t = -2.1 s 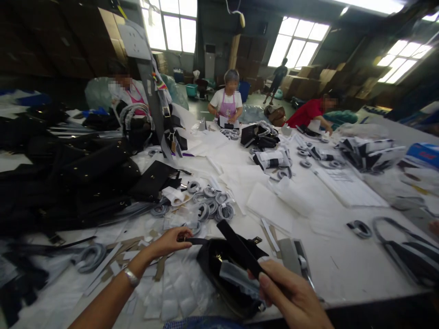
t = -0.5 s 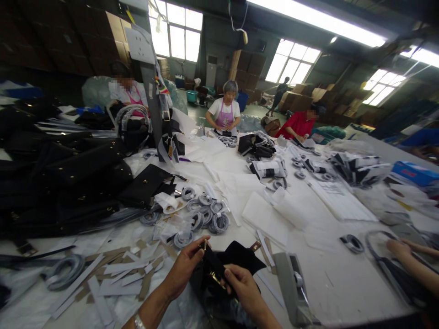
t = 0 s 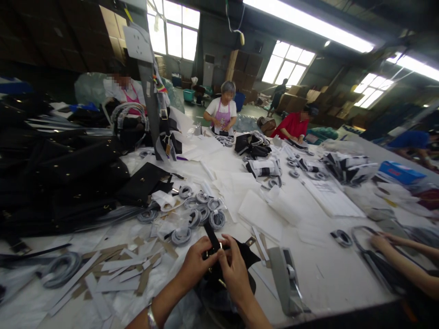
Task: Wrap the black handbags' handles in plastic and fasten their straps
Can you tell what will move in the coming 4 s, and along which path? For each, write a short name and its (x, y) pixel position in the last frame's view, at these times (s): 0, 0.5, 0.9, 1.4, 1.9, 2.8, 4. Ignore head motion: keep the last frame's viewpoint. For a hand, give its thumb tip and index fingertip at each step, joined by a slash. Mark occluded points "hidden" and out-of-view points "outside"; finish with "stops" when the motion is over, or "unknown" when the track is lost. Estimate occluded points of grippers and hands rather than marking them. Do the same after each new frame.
black handbag with buckled strap: (223, 279) (225, 292) stops
left hand: (222, 252)/(226, 245) (225, 268)/(225, 258) (227, 273)/(229, 262) (225, 273)/(227, 264) (226, 266)/(229, 262) (225, 270)/(228, 263) (216, 276)/(221, 264)
right hand: (219, 247)/(221, 235) (280, 243)/(269, 245) (243, 261)/(241, 257) (255, 270)/(249, 264) (252, 270)/(244, 264) (243, 278)/(241, 268) (237, 276)/(243, 297)

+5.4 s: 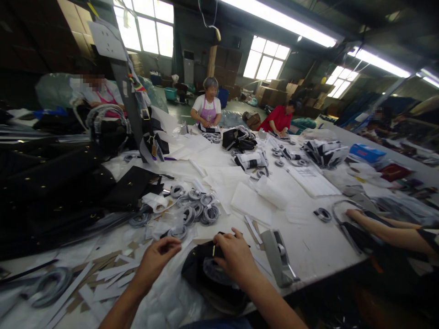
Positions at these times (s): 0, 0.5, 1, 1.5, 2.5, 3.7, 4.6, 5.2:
left hand: (179, 246)/(177, 243) (203, 254)/(208, 249) (172, 245)/(171, 243) (208, 254)/(206, 242) (214, 268)/(215, 256) (207, 267)/(206, 256) (198, 270)/(198, 258) (198, 264)/(196, 260)
right hand: (218, 258)/(214, 246) (215, 257)/(210, 245) (217, 254)/(214, 242) (213, 248)/(208, 237) (205, 244)/(209, 252) (211, 257)/(205, 251) (206, 264)/(200, 259) (204, 264)/(200, 263)

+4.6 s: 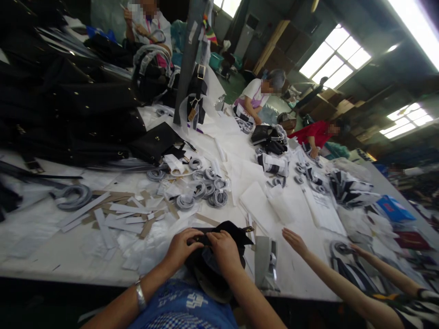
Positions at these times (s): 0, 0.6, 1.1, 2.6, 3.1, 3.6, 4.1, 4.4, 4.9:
black handbag with buckled strap: (216, 261) (220, 260) (215, 261) (238, 266) (245, 269) (247, 278) stops
left hand: (202, 242)/(205, 233) (205, 238)/(202, 233) (196, 237)/(195, 226) (229, 243)/(229, 245) (236, 255)/(231, 257) (239, 259)/(235, 259) (239, 263)/(231, 266) (243, 268)/(237, 270) (237, 247)/(238, 245)
right hand: (210, 241)/(205, 234) (209, 240)/(205, 237) (205, 249)/(209, 244) (241, 252)/(224, 240) (267, 255)/(262, 251) (264, 263)/(249, 253) (268, 260)/(251, 256) (257, 265)/(241, 256) (232, 265)/(221, 253)

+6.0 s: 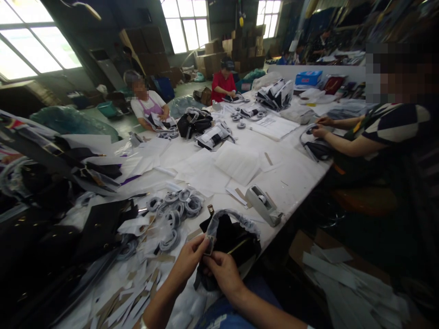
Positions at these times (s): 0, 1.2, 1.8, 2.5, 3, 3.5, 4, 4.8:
black handbag with buckled strap: (230, 249) (229, 249) (227, 249) (231, 249) (228, 254) (227, 223) (225, 214) (239, 232)
left hand: (211, 240)/(217, 237) (202, 231)/(205, 224) (201, 257)/(205, 256) (224, 243)/(223, 255) (200, 268)/(200, 273) (222, 259)/(225, 245) (220, 238)/(218, 233) (234, 254)/(228, 251)
right hand: (202, 256)/(201, 263) (197, 266)/(197, 268) (225, 242)/(224, 233) (243, 216)/(232, 216) (255, 210)/(248, 208) (239, 179)/(231, 180) (227, 237)/(221, 227) (238, 250)/(228, 244)

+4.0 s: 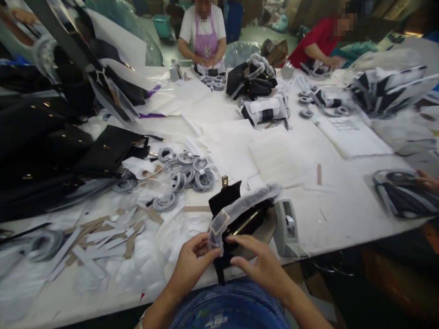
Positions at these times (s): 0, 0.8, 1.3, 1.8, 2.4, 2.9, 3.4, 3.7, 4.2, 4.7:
black handbag with buckled strap: (241, 224) (247, 253) (251, 264) (253, 262) (254, 266) (254, 269) (250, 269) (248, 264) (249, 261) (248, 269)
left hand: (221, 250)/(220, 239) (226, 270)/(221, 261) (221, 286)/(219, 267) (225, 278)/(221, 269) (224, 280)/(223, 271) (229, 286)/(227, 278) (227, 283)/(225, 274) (227, 282)/(226, 274) (229, 278)/(225, 275) (216, 289)/(218, 268)
right hand: (231, 259)/(228, 238) (235, 271)/(227, 261) (226, 274)/(222, 267) (230, 280)/(227, 275) (231, 279)/(224, 274) (231, 282)/(230, 277) (231, 278)/(228, 274) (233, 277)/(232, 277) (235, 275)/(235, 274) (231, 284)/(226, 283)

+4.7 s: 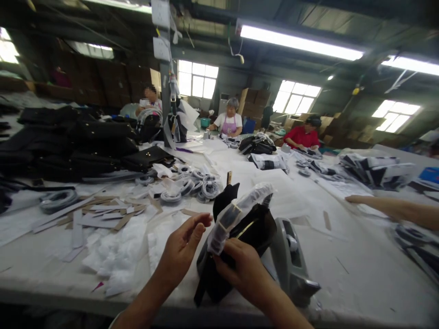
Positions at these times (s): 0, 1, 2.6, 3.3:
black handbag with buckled strap: (239, 242) (245, 246) hidden (241, 265)
small clear plastic sleeve: hidden hidden (184, 224) outside
left hand: (205, 224)/(210, 217) (228, 219)/(229, 233) (194, 216)/(195, 215) outside
right hand: (217, 258)/(212, 256) (251, 275)/(243, 247) unknown

